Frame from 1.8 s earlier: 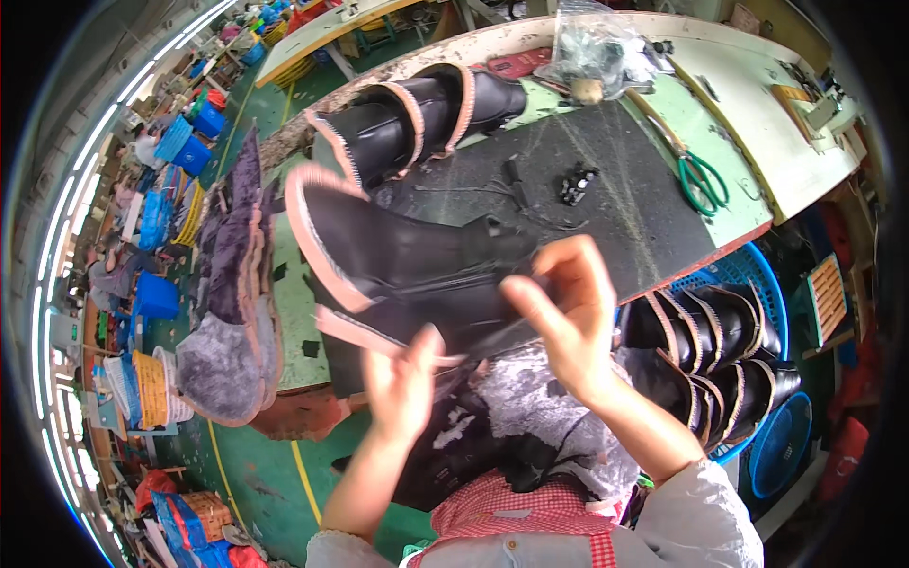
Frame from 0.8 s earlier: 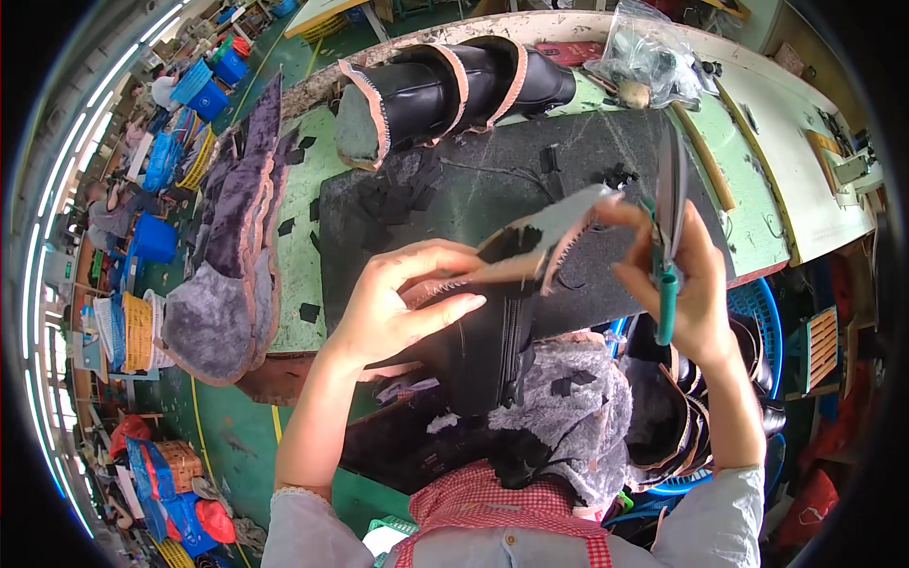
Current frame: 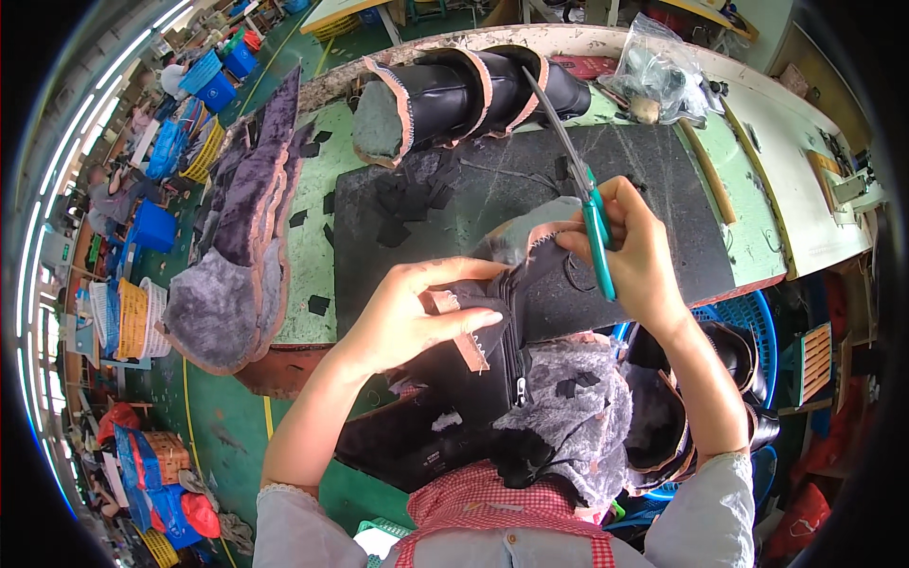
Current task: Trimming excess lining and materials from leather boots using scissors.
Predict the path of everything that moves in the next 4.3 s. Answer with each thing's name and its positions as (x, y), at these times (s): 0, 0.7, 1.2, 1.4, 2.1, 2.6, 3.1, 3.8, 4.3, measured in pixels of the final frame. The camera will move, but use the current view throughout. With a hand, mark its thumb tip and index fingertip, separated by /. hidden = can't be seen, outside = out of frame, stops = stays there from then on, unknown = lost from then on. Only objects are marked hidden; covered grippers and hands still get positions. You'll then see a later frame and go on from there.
green-handled scissors: (589, 199) (590, 347) (601, 348) (694, 234) (729, 206) stops
black fur-lined boot upper: (490, 327) (433, 382) (429, 387) (344, 283) (345, 127) (374, 137) stops
black fur-lined boot upper: (426, 452) (426, 452) (426, 452) (426, 452) (426, 452) (426, 452) (426, 452) (445, 420) (466, 411)
left hand: (491, 315)/(503, 274) (472, 351)/(478, 299) (456, 347)/(462, 273) (329, 231)/(300, 177) (328, 111)/(328, 110) (308, 174)/(324, 165) (346, 446)/(345, 416) (451, 419)/(433, 378) (436, 403)/(446, 372)
right hand: (560, 237)/(591, 213) (579, 392)/(613, 332) (593, 383)/(621, 349) (669, 249)/(677, 268) (598, 228)/(592, 206) (450, 204)/(474, 157) (356, 396)/(358, 389) (454, 456)/(458, 431) (630, 213)/(626, 199)

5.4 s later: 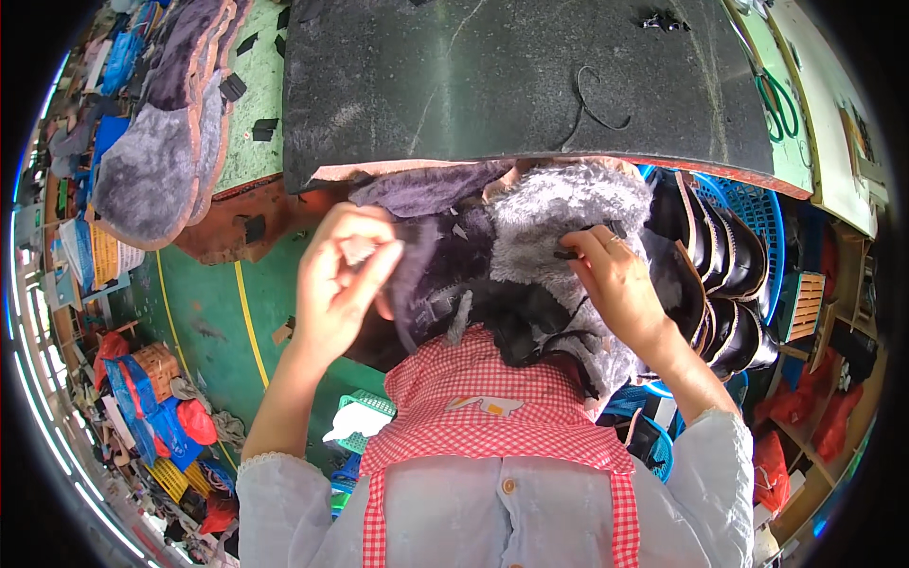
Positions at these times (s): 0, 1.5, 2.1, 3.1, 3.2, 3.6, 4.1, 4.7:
black fur-lined boot upper: (440, 270) (520, 289) (517, 286) (512, 289) (512, 290) (515, 293) (501, 308) (494, 318)
left hand: (399, 251)/(395, 242) (574, 234)/(568, 228) (573, 227)/(566, 224) (569, 222)/(559, 220) (567, 223)/(558, 220) (557, 224)/(552, 220) (526, 260)/(527, 248) (531, 272)/(537, 261)
right hand: (578, 263)/(575, 250) (626, 288)/(630, 266) (627, 280)/(626, 269) (618, 308)/(610, 295) (618, 304)/(610, 293) (614, 300)/(620, 285) (571, 297)/(577, 267) (557, 308)/(580, 278)

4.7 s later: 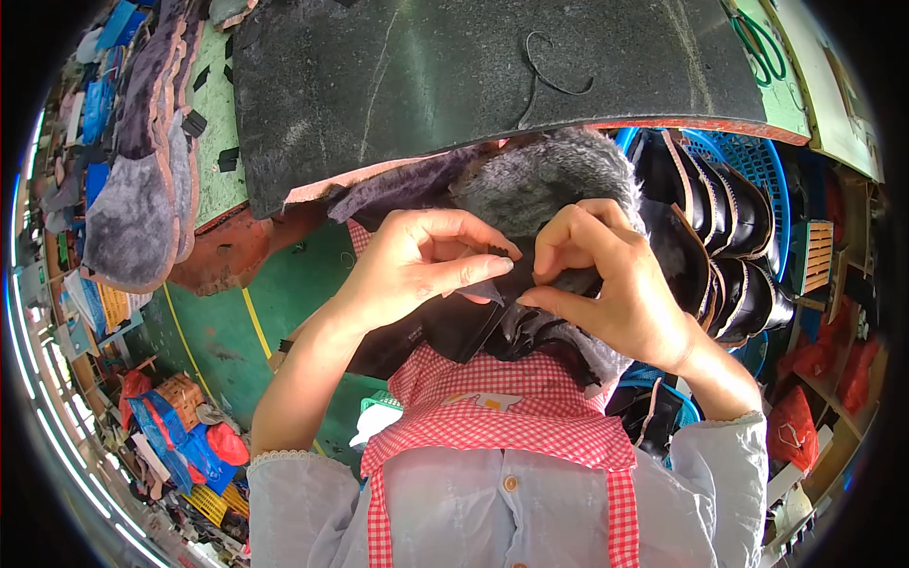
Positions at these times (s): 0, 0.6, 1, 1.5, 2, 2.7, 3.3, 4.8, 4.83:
black fur-lined boot upper: (486, 310) (484, 313) (486, 312) (487, 315) (455, 272) (377, 43) (388, 91) (362, 30) (361, 33)
left hand: (503, 264)/(510, 249) (508, 274)/(510, 259) (516, 273)/(511, 262) (520, 249)/(507, 260) (549, 149)/(537, 142) (438, 113)/(459, 100) (385, 167)/(453, 140) (311, 74)/(320, 12) (311, 74)/(320, 14)
right hand: (538, 297)/(556, 264) (533, 292)/(553, 264) (536, 293)/(554, 263) (533, 311)/(525, 290) (631, 295)/(682, 269) (498, 78)/(511, 48) (560, 2)/outside (534, 131)/(524, 79) (532, 130)/(518, 77)

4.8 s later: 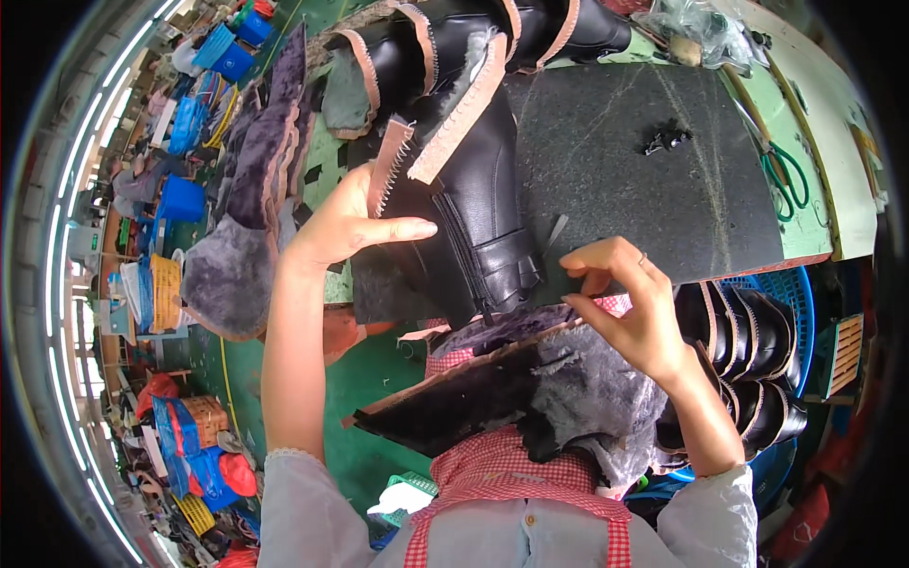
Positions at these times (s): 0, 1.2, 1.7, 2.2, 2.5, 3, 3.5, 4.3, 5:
black fur-lined boot upper: (466, 206) (491, 204) (455, 181) (432, 175) (429, 176) (454, 183) (482, 233) (521, 258) (511, 265)
small black zipper slider: hidden hidden (490, 229) (483, 227) (483, 190) (494, 204) (505, 221) hidden hidden
left hand: (427, 236)/(434, 176) (462, 225)/(468, 185) (445, 180)/(419, 120) (442, 253)/(478, 301) (455, 246)/(475, 300) (515, 253)/(529, 269) (452, 185)/(453, 154) (515, 250)/(500, 252) (494, 231)/(504, 231)
right hand: (580, 302)/(574, 267) (521, 314)/(513, 298) (503, 233)/(515, 222) (481, 244)/(496, 235) (477, 207)/(496, 204) (531, 178)/(546, 173) (528, 226)/(525, 212) (544, 298)/(535, 278) (526, 273)/(524, 248)

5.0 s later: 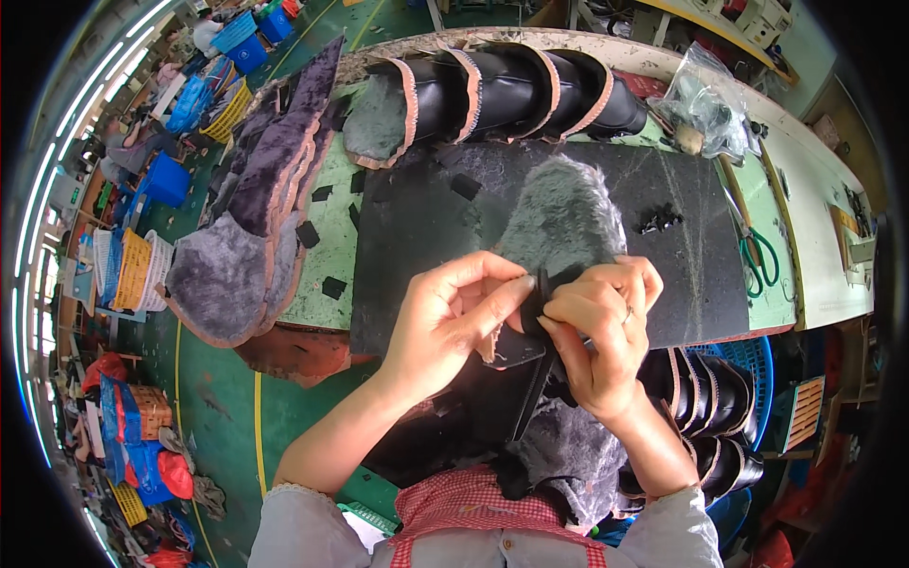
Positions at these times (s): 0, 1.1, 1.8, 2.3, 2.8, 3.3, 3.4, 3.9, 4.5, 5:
black fur-lined boot upper: (533, 319) (531, 323) (530, 322) (528, 328) (526, 327) (519, 323) (502, 263) (466, 271) (474, 298) (478, 319)
small black zipper slider: hidden hidden (533, 322) (534, 324) (538, 361) (524, 323) (521, 316) (508, 282) (578, 232) (544, 305)
left hand: (524, 289)/(528, 289) (528, 298)/(531, 304) (521, 297)/(529, 301) (521, 297)/(533, 300) (511, 278)/(514, 290) (525, 282)/(507, 280) (510, 225)/(490, 230) (479, 291)/(491, 275) (479, 354)/(491, 324) (489, 345)/(477, 241)
right hand: (541, 328)/(551, 307) (547, 322)/(552, 305) (538, 330)/(544, 311) (539, 333)/(542, 314) (548, 369)/(548, 350) (549, 365)/(557, 339) (591, 336)/(610, 304) (519, 310)/(529, 281) (580, 245)/(586, 238) (546, 316)/(589, 235)

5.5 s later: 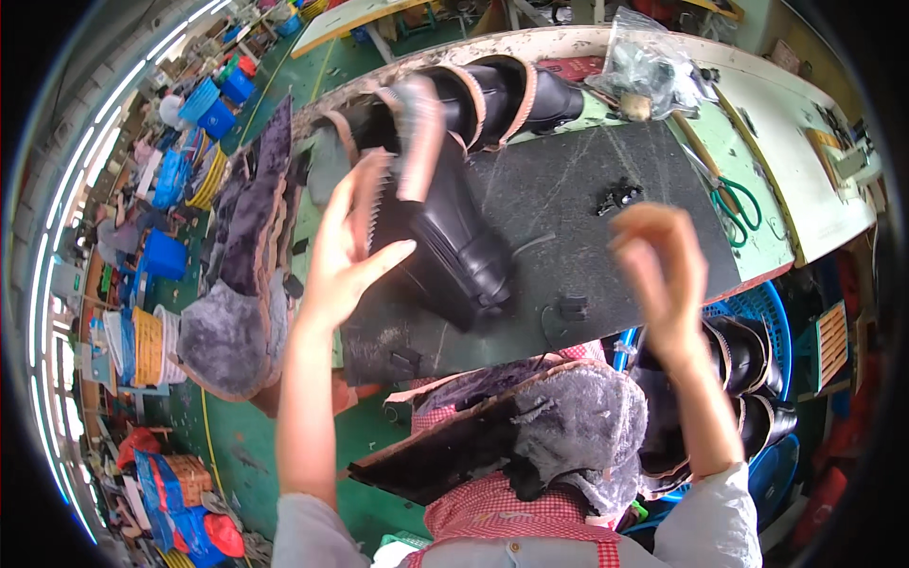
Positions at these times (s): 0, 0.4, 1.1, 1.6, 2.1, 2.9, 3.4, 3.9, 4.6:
green-handled scissors: (726, 196) (733, 194) (751, 199) (658, 255) (605, 290) (592, 314) (727, 194) stops
black fur-lined boot upper: (364, 135) (364, 135) (364, 135) (364, 135) (364, 135) (364, 135) (364, 135) (364, 135) (430, 93)
black fur-lined boot upper: (443, 234) (440, 244) (455, 246) (464, 250) (456, 267) (442, 354) (321, 238) (319, 166) (349, 117)
stack of nested black boot uppers: (486, 102) (486, 102) (486, 102) (486, 102) (486, 102) (486, 102) (486, 102) (486, 102) (512, 73)
left hand: (423, 252)/(387, 161) (407, 250)/(391, 217) (446, 253)/(429, 246) (462, 255)/(448, 214) (463, 258)/(457, 230) (442, 315)/(454, 226) (378, 293)/(356, 249) (324, 125)/(332, 143) (319, 113)/(335, 108)
right hand: (626, 244)/(637, 219) (749, 226)/(750, 198) (736, 213)/(749, 217) (643, 301)/(654, 269) (593, 332)/(613, 286) (590, 361)/(628, 310) (727, 207)/(742, 203) (712, 203)/(707, 181) (583, 59)/(592, 44)

